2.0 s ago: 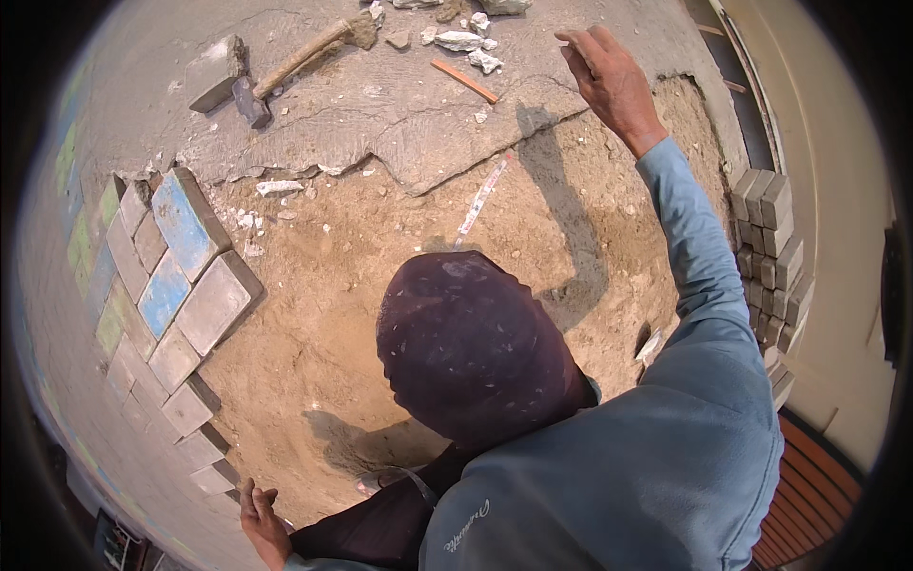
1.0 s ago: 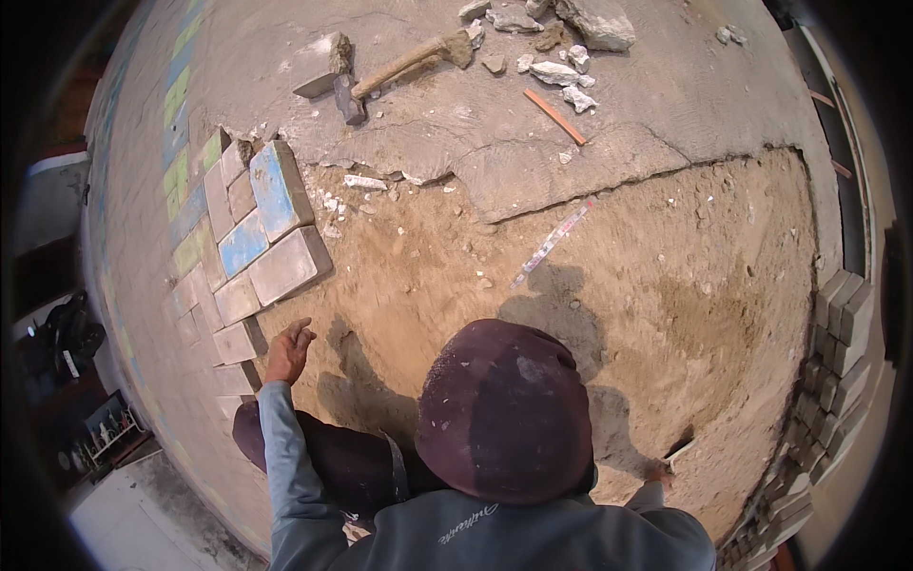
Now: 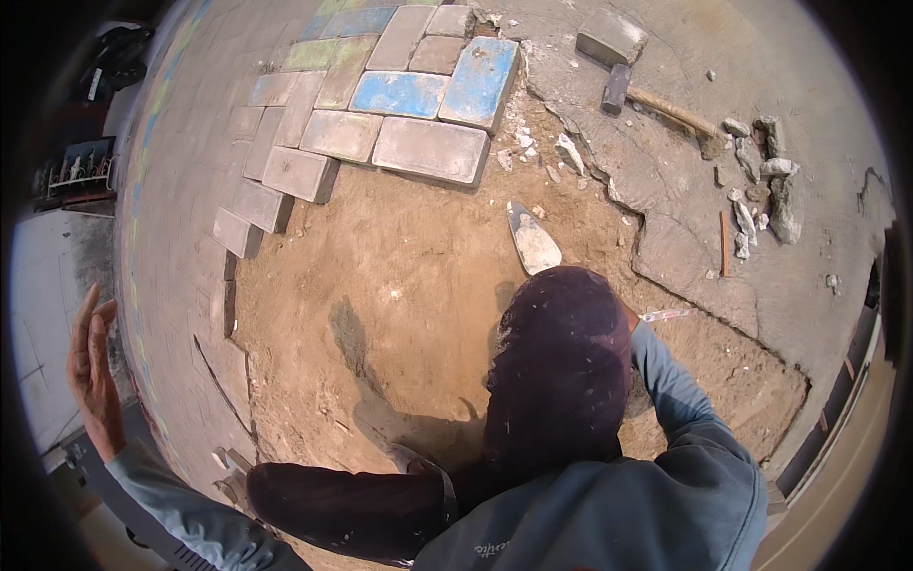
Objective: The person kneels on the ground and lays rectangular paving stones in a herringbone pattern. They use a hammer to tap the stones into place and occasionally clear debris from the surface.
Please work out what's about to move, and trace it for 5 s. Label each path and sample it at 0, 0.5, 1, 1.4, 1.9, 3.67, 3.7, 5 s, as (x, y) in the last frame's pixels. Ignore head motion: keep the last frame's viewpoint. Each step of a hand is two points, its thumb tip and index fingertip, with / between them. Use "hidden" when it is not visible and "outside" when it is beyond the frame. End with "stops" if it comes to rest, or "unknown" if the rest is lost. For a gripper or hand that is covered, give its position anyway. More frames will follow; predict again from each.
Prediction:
pointed trowel with wooden handle: (538, 253) (552, 218) (523, 219) (533, 213) (529, 216) (589, 141) (592, 143) (564, 140)
left hand: (94, 318)/(92, 287) (182, 369)/(183, 344) (243, 424)/(243, 414) (253, 407)/(252, 394) unknown
right hand: (564, 283)/(570, 282) (585, 179)/(571, 201) (550, 201)/(534, 211) (563, 195)/(547, 203) (559, 200)/(544, 209) (622, 163)/(626, 151) (625, 166)/(630, 154) (603, 154)/(592, 127)

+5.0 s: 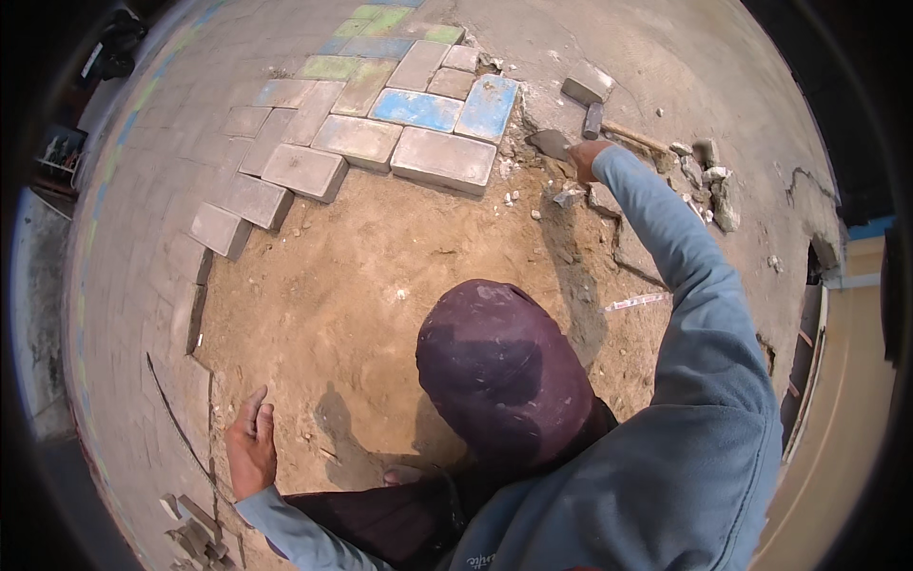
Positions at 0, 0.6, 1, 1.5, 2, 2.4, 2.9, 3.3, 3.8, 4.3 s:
pointed trowel with wooden handle: (565, 151) (584, 181) (505, 188) (657, 243) (681, 243) (681, 243) hidden hidden hidden hidden
elongated white rubble chunk: (568, 196) (568, 196) (568, 196) (568, 196) (568, 196) (594, 193) hidden hidden hidden hidden
left hand: (264, 405)/(262, 394) (269, 408)/(266, 399) (284, 389)/(280, 378) (281, 401)/(278, 392) (289, 387)/(283, 376) (287, 404)/(281, 392) (358, 398)/(353, 390) (347, 421)/(342, 414) (341, 429)/(335, 422) (346, 430)/(341, 417)
right hand: (583, 171)/(573, 152) (603, 213)/(601, 197) (506, 192)/(496, 205) (651, 252)/(656, 259) (530, 204)/(536, 183) (571, 227)/(581, 212) (475, 182)/(479, 167) (420, 196)/(423, 182) (404, 203)/(409, 191) (413, 196)/(418, 186)

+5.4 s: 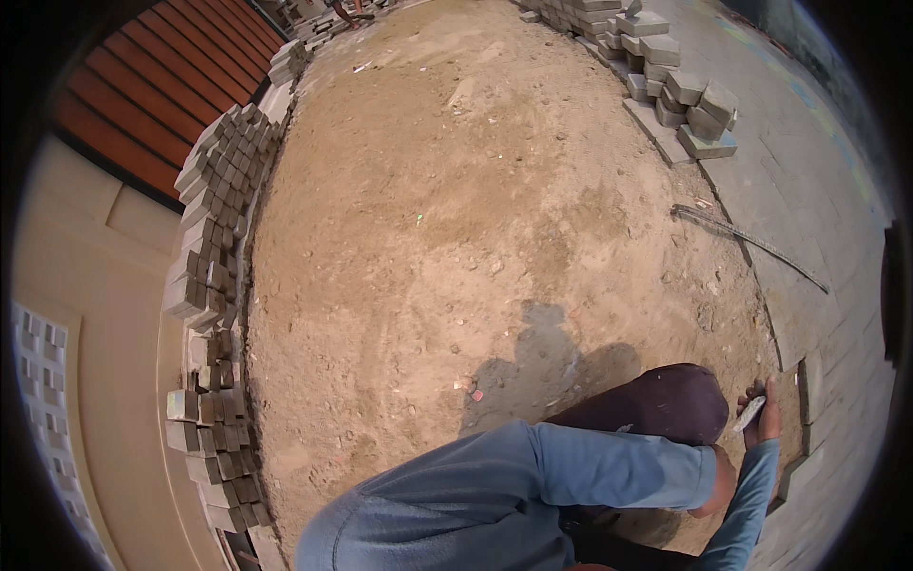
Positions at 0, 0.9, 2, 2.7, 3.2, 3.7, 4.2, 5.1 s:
left hand: (695, 505)/(703, 490) (692, 522)/(706, 512) (681, 496)/(684, 486) (690, 465)/(691, 455) (738, 526)/(745, 504) outside outside outside
right hand: (774, 377)/(754, 380) outside outside outside outside outside outside outside

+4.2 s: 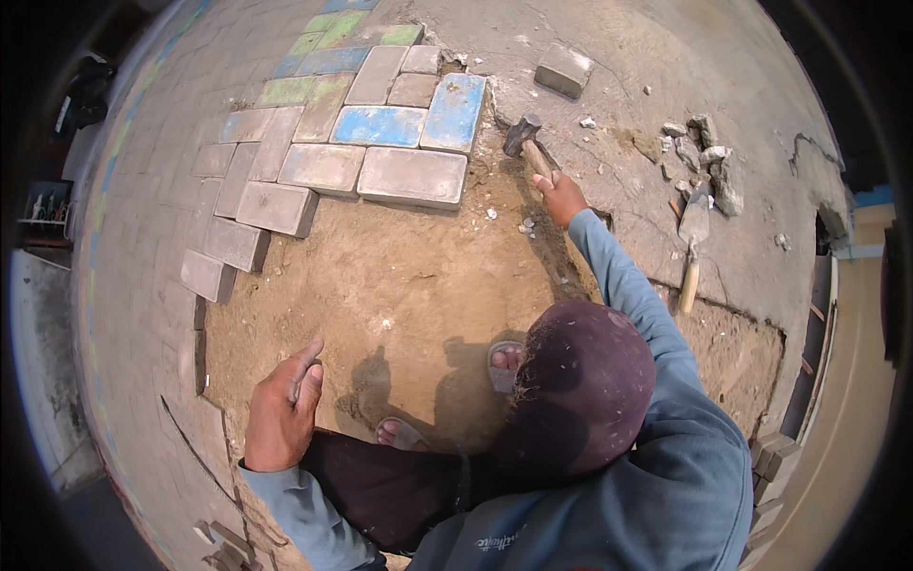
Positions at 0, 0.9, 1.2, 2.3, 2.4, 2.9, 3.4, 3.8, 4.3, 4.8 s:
small sledgehammer with wooden handle: (536, 160) (603, 126) (544, 158) (655, 188) (655, 188) (655, 188) (655, 188) (652, 187) (453, 219) (387, 243)
pointed trowel with wooden handle: (693, 241) (693, 241) (693, 241) (693, 241) (693, 241) (693, 241) (700, 259) (697, 271) stops
left hand: (318, 369)/(316, 349) (313, 362)/(309, 346) (325, 362)/(321, 345) (325, 355)/(319, 342) (328, 355)/(323, 339) (314, 364)/(310, 347) (330, 351)/(326, 331) (308, 384)/(302, 361) (301, 429)/(292, 398) (281, 470)/(271, 435)
right hand: (533, 178)/(548, 184) (574, 153)/(578, 159) (536, 173)/(551, 178) (414, 204)/(407, 175) (412, 201)/(406, 169) (641, 205)/(659, 185) (689, 264)/(706, 268) (650, 201)/(663, 198) (496, 219)/(516, 205) (419, 241)/(434, 221)

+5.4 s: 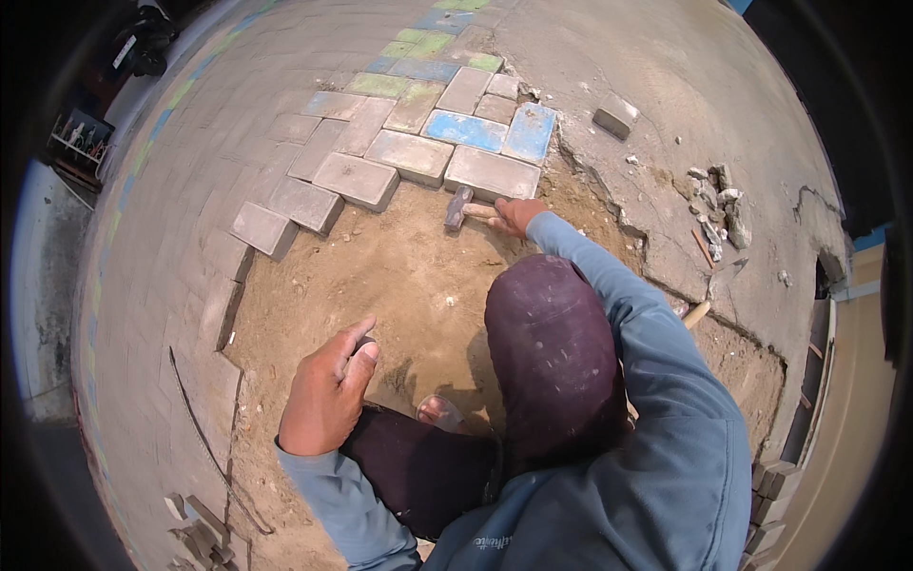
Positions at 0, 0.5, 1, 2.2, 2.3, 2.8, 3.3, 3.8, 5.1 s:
small sledgehammer with wooden handle: (482, 213) (564, 252) (556, 207) (684, 225) stops
grey half paving block: (616, 116) (616, 116) (616, 116) (616, 116) (616, 116) (616, 116) (612, 120) (586, 158) (547, 198)
left hand: (372, 351)/(366, 326) (456, 226)/(447, 216) (502, 208)/(480, 182) (499, 163)/(482, 144) unknown
right hand: (488, 221)/(504, 210) (566, 271)/(558, 279) (555, 211)/(546, 223) (571, 203)/(573, 183) (548, 203)/(555, 180) (559, 203)/(560, 184) (607, 111)/(627, 105) (597, 182)/(583, 134) (544, 234)/(547, 179)

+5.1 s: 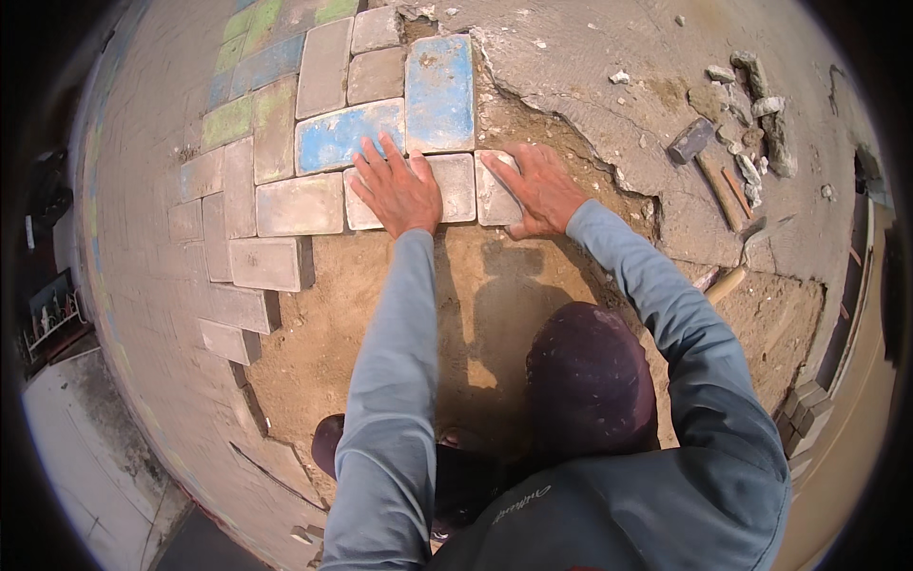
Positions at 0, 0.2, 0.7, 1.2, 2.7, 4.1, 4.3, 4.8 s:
small sledgehammer with wooden handle: (710, 170) (710, 170) (710, 170) (710, 170) (712, 216) (720, 179) (750, 226) (750, 226)
grey half paving block: (499, 188) (499, 177) (499, 188) (501, 176) (509, 180) (509, 180) (509, 180) (548, 182)
left hand: (419, 156)/(383, 135) (395, 233)/(366, 198) (349, 391)/(330, 370) (373, 424)/(350, 398) (385, 434)/(358, 405) (373, 440)/(349, 412) (378, 420)/(353, 395) (379, 416)/(354, 391)
right hand: (512, 230)/(491, 155) (506, 219)/(487, 146) (514, 226)/(487, 156) (515, 215)/(486, 143) (666, 189)/(659, 185) (679, 141)/(684, 161) (635, 147)/(662, 117) (552, 218)/(560, 134)

